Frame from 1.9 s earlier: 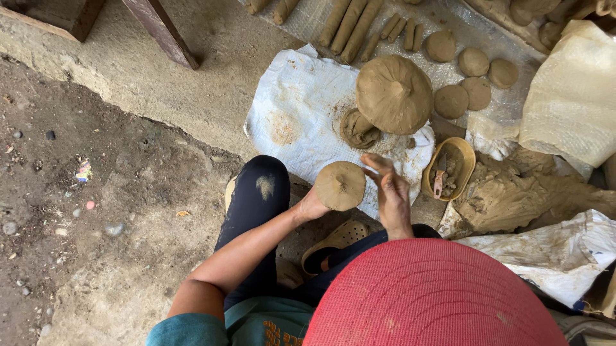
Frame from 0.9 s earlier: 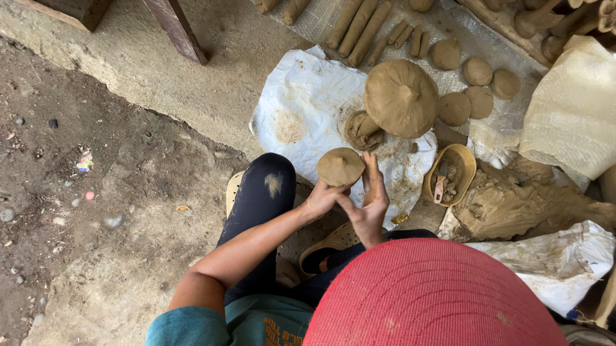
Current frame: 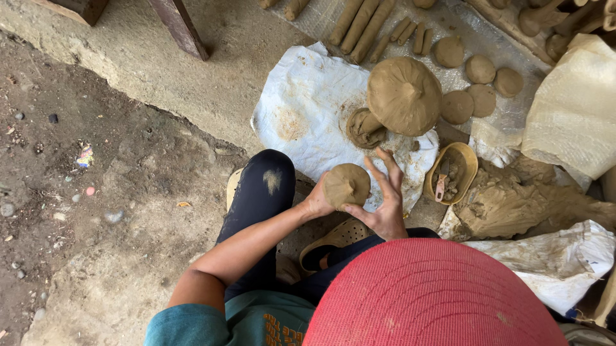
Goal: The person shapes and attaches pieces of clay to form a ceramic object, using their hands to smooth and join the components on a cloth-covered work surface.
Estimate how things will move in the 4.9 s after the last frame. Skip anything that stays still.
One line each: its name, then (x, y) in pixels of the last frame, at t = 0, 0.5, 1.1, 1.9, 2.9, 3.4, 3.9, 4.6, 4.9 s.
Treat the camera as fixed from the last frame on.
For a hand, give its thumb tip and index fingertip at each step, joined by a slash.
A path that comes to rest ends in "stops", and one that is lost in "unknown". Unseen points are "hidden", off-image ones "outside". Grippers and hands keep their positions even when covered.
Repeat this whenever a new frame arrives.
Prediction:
small clay mushroom: (346, 185) (349, 201) (349, 204) (343, 183) (339, 166) (354, 168) (360, 167) (362, 171) (355, 169)
left hand: (360, 199)/(360, 180) (359, 221)/(364, 194) (360, 222)/(370, 204) (353, 199)/(356, 175) (346, 183)/(347, 171) (357, 175)/(366, 170) (356, 175)/(367, 172) stops
right hand: (346, 208)/(365, 166) (348, 213)/(359, 197) (349, 217)/(351, 205) (338, 229)/(336, 204) (328, 190)/(368, 155) (372, 171)/(374, 158) (390, 171)/(394, 154) (404, 172)/(390, 156) (387, 187)/(384, 167)

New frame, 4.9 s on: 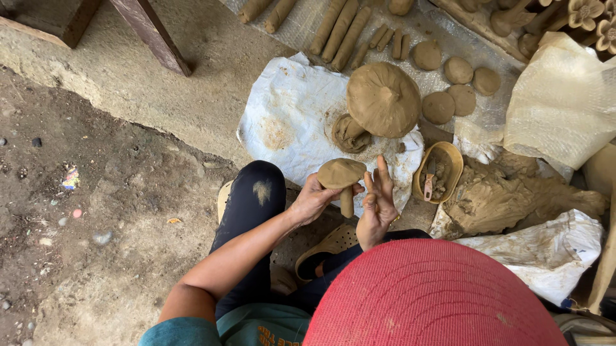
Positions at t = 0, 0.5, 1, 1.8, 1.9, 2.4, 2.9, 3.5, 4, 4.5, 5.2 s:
small clay mushroom: (342, 176) (328, 177) (333, 183) (340, 199) (340, 203) (338, 207) (340, 191) (341, 191) (338, 186) (339, 185) (341, 199)
left hand: (340, 185)/(352, 179) (341, 192)/(345, 173) (341, 198)/(346, 174) (350, 219)/(353, 185) (350, 224)/(356, 198) (347, 229)/(359, 199) (352, 210)/(352, 187) (351, 205)/(351, 183) (349, 197)/(343, 186) (349, 198)/(342, 189) (339, 216)/(334, 202)
right hand: (373, 192)/(369, 172) (390, 203)/(404, 187) (342, 204)/(357, 165) (341, 223)/(359, 182) (335, 229)/(343, 189) (338, 222)/(342, 205) (336, 212)/(346, 188) (337, 204)/(347, 179) (330, 201)/(344, 177) (337, 189)/(342, 179) (334, 213)/(335, 188)

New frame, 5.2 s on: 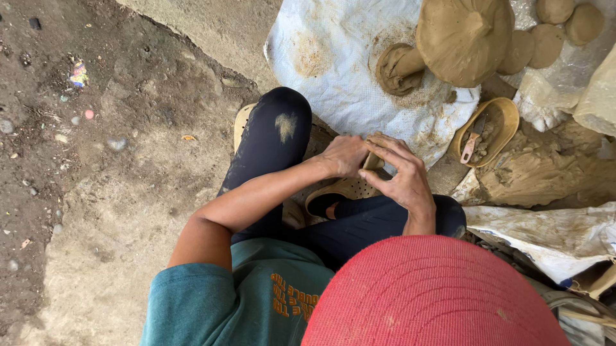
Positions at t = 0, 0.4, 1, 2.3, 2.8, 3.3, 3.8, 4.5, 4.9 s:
small clay mushroom: (372, 160) (373, 161) (389, 133) (418, 87) (415, 95) (406, 74) (413, 87) (409, 87) (414, 92)
left hand: (363, 176)/(361, 160) (373, 170)/(367, 162) (393, 151)/(407, 131) (423, 107)/(439, 84) (414, 111)/(435, 81) (413, 96)/(432, 65) (414, 110)/(437, 77) (421, 101)/(428, 68) (421, 108)/(437, 79)
right hand: (363, 174)/(369, 146) (372, 154)/(376, 136) (387, 149)/(402, 125) (415, 109)/(434, 91) (436, 101)/(456, 76) (445, 116)/(473, 71) (440, 122)/(452, 80) (409, 110)/(427, 92) (412, 120)/(432, 94)

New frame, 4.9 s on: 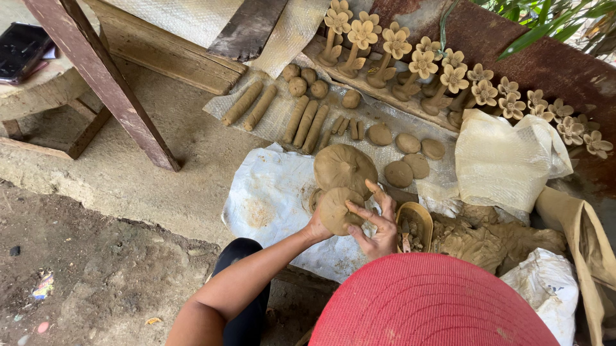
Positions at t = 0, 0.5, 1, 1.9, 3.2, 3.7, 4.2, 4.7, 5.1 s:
small clay mushroom: (341, 210) (346, 228) (348, 237) (341, 216) (349, 231) (345, 223) (339, 208) (352, 208) (352, 215)
left hand: (355, 222)/(355, 199) (355, 245)/(365, 228) (355, 253)/(365, 238) (351, 233)/(357, 216) (359, 252)/(368, 229) (353, 237)/(363, 215) (354, 223)/(354, 206) (353, 216)/(365, 208) (361, 220)/(365, 218)
right hand: (343, 228)/(348, 207) (350, 241)/(352, 225) (348, 244)/(352, 240) (348, 264)/(341, 236) (349, 243)/(350, 224) (350, 240)/(352, 222) (353, 246)/(354, 236) (364, 214)/(369, 194) (368, 207)/(366, 197)

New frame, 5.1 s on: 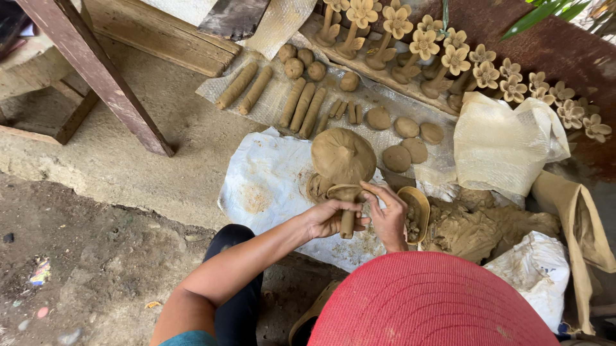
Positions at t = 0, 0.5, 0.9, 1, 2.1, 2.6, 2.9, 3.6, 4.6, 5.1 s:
small clay mushroom: (349, 200) (364, 199) (364, 195) (364, 197) (364, 197) (363, 199) (356, 185) (360, 202) (349, 197) (347, 200)
left hand: (358, 205)/(362, 203) (362, 203)/(366, 206) (359, 197)/(369, 203) (360, 198)/(369, 205) (360, 200)/(368, 205) (359, 201)/(369, 207) (358, 207)/(355, 187) (349, 213)/(358, 195) stops
right hand: (365, 192)/(363, 182) (376, 193)/(377, 182) (374, 196)/(374, 186) (379, 189)/(376, 184) (375, 193)/(380, 178) (379, 192)/(383, 177) (379, 200)/(386, 180) (364, 220)/(372, 195) (347, 207)/(355, 190) (348, 210)/(353, 197)

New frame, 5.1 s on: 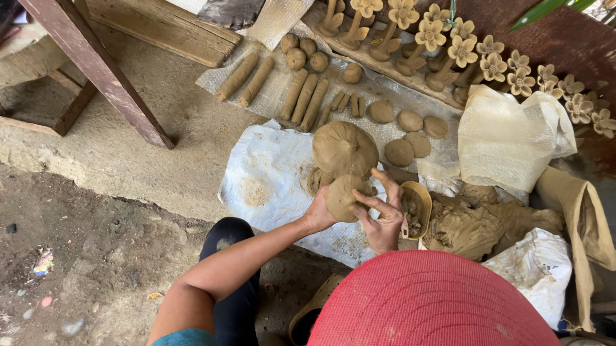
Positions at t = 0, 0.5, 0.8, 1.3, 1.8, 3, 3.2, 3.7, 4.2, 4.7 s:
small clay mushroom: (348, 198) (339, 193) (340, 197) (339, 192) (341, 193) (357, 200) (352, 194) (359, 206) (371, 212) (397, 206)
left hand: (357, 212)/(356, 190) (351, 204)/(345, 178) (352, 207)/(344, 183) (350, 203)/(345, 180) (353, 205)/(350, 181) (355, 198)/(370, 209) (350, 196)/(361, 198) (355, 213)/(359, 191) (365, 221)/(365, 196) (308, 198)/(306, 185)
right hand: (349, 208)/(355, 195) (357, 203)/(371, 185) (351, 208)/(362, 190) (389, 198)/(382, 200) (349, 212)/(364, 185) (376, 227)/(368, 200) (381, 242)/(369, 224) (348, 220)/(365, 201) (355, 221)/(370, 207) (384, 209)/(390, 197)

